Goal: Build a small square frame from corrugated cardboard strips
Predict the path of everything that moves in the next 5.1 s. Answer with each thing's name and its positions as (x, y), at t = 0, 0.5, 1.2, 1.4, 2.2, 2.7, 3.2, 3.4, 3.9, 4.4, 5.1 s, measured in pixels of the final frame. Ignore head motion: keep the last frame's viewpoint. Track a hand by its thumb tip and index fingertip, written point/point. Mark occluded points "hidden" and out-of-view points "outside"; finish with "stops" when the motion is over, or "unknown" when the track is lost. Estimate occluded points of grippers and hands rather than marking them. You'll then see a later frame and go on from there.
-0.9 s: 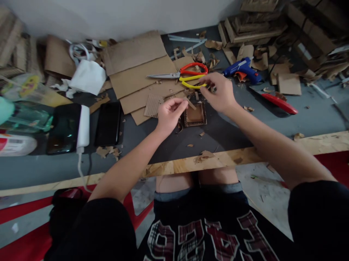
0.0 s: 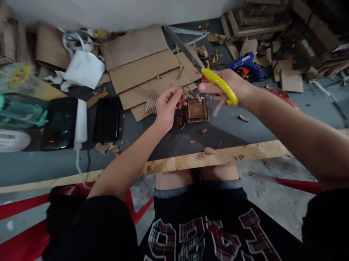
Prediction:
red and yellow scissors: (203, 70) (207, 86) (213, 109) (212, 110) (176, 55) (178, 63) stops
blue hot glue gun: (245, 63) (245, 63) (245, 63) (245, 63) (245, 63) (245, 63) (262, 36) (256, 39) (237, 47) (237, 56) (237, 65)
short narrow cardboard strip: (186, 93) (181, 93) (184, 97) (185, 98) (183, 103) (170, 99) (167, 98) (168, 93) (197, 98) hidden hidden
left hand: (181, 88)/(181, 95) (181, 89)/(179, 98) (185, 91)/(181, 102) (185, 92)/(182, 102) (179, 93)/(173, 103) (163, 87)/(161, 98) (166, 87)/(160, 93) (165, 83)/(160, 90) (194, 100)/(192, 99) (200, 101)/(195, 95) (195, 127)/(189, 118)

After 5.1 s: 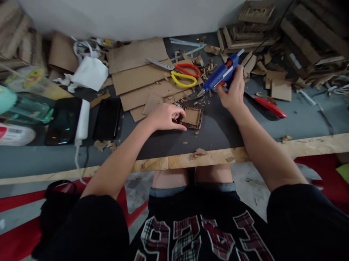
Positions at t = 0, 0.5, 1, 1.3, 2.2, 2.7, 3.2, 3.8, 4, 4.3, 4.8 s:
blue hot glue gun: (222, 75) (210, 84) (209, 84) (208, 83) (202, 87) (202, 87) (208, 84) (209, 82) (208, 84) stops
small square cardboard frame: (192, 117) (195, 112) stops
left hand: (188, 129)/(184, 120) (191, 123)/(189, 118) (192, 113)/(183, 103) (190, 114)/(186, 103) stops
right hand: (213, 87)/(225, 66) (209, 92)/(212, 83) (208, 92)/(211, 83) (207, 92)/(210, 81) (205, 92)/(204, 82) (206, 92)/(204, 83) (209, 89)/(210, 79) (216, 80)/(213, 75) (221, 79)/(211, 76) (222, 78)/(210, 77) (219, 79)/(210, 78)

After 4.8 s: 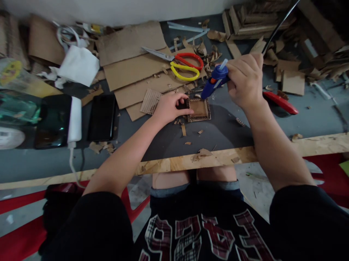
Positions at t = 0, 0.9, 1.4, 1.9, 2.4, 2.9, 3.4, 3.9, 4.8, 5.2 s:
blue hot glue gun: (215, 80) (211, 81) (211, 80) (210, 81) (209, 81) (214, 77) (236, 56) (229, 71) (233, 70) (233, 70)
small square cardboard frame: (199, 109) (198, 110) (199, 109) (199, 109) (199, 110) (198, 109) (199, 110) (200, 117) stops
left hand: (191, 113)/(188, 100) (191, 113)/(188, 100) (191, 113)/(188, 100) (192, 113)/(188, 100) (191, 113)/(188, 100) (191, 113)/(188, 99) (192, 114)/(188, 101) (195, 118)/(190, 107) (195, 114)/(191, 104) (197, 132)/(192, 84)
right hand: (227, 71)/(216, 70) (217, 80)/(212, 69) (222, 75)/(210, 69) (221, 76)/(209, 69) (219, 77)/(207, 70) (217, 82)/(212, 69) (227, 74)/(244, 45) (228, 80)/(234, 68) (197, 94)/(192, 95) (204, 88)/(200, 88)

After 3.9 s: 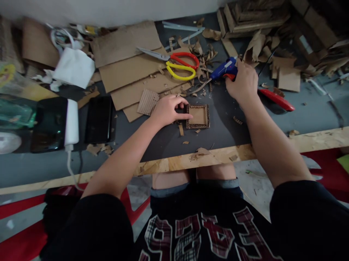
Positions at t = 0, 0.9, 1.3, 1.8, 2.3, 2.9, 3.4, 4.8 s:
short narrow cardboard strip: hidden (190, 93) (193, 88) (200, 97) (196, 104) stops
left hand: (192, 118)/(187, 106) (192, 114)/(188, 104) (194, 131)/(188, 84) (194, 122)/(193, 94) (190, 106)/(189, 106) stops
right hand: (224, 79)/(231, 66) (193, 94)/(189, 95) (200, 87)/(196, 88) (208, 97)/(203, 98) (205, 101)/(201, 103) (206, 108)/(203, 107) stops

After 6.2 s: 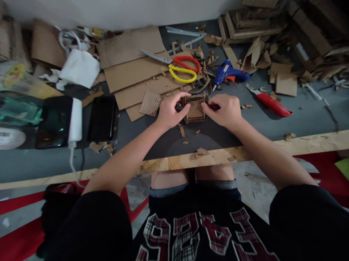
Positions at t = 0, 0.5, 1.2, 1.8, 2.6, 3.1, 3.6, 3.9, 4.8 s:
small square cardboard frame: (195, 109) (195, 111) (196, 113) (197, 112) (194, 114) (196, 113) (194, 115) stops
short narrow cardboard strip: (195, 98) (196, 100) (195, 102) (196, 101) (194, 103) (195, 102) (195, 102) (196, 106) (192, 104)
left hand: (191, 104)/(190, 97) (190, 105)/(192, 97) (192, 106)/(194, 99) (193, 107)/(194, 99) (189, 105)/(193, 101) (191, 107)/(195, 98) (192, 106)/(194, 101) stops
right hand: (204, 104)/(212, 111) (203, 105)/(200, 97) (206, 105)/(202, 107) (206, 104)/(202, 106) (204, 106)/(199, 108) (205, 105)/(201, 106) (203, 107)/(199, 99) (200, 110)/(198, 106) (197, 106)/(193, 98)

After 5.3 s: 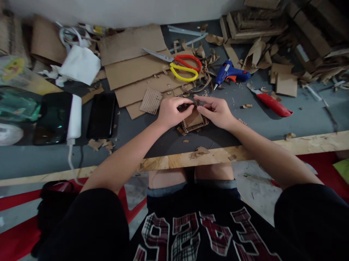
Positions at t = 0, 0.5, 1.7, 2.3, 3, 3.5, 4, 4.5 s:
small square cardboard frame: (194, 118) (194, 119) (195, 112) (195, 112) (192, 113) (190, 113) (190, 113) (192, 110)
short narrow cardboard strip: (191, 104) (191, 105) (193, 100) (193, 98) (190, 101) (188, 102) (188, 102) (196, 97)
left hand: (192, 106)/(194, 103) (193, 105)/(193, 103) (187, 107)/(193, 98) (186, 105)/(192, 97) (193, 106)/(193, 98) (193, 106)/(191, 99) (192, 105)/(192, 97) (190, 98)/(191, 92)
right hand: (197, 108)/(192, 98) (198, 109)/(192, 98) (201, 107)/(196, 93) (202, 106)/(197, 92) (198, 111)/(194, 96) (197, 113)/(193, 98) (197, 112)/(194, 99) (204, 106)/(206, 100)

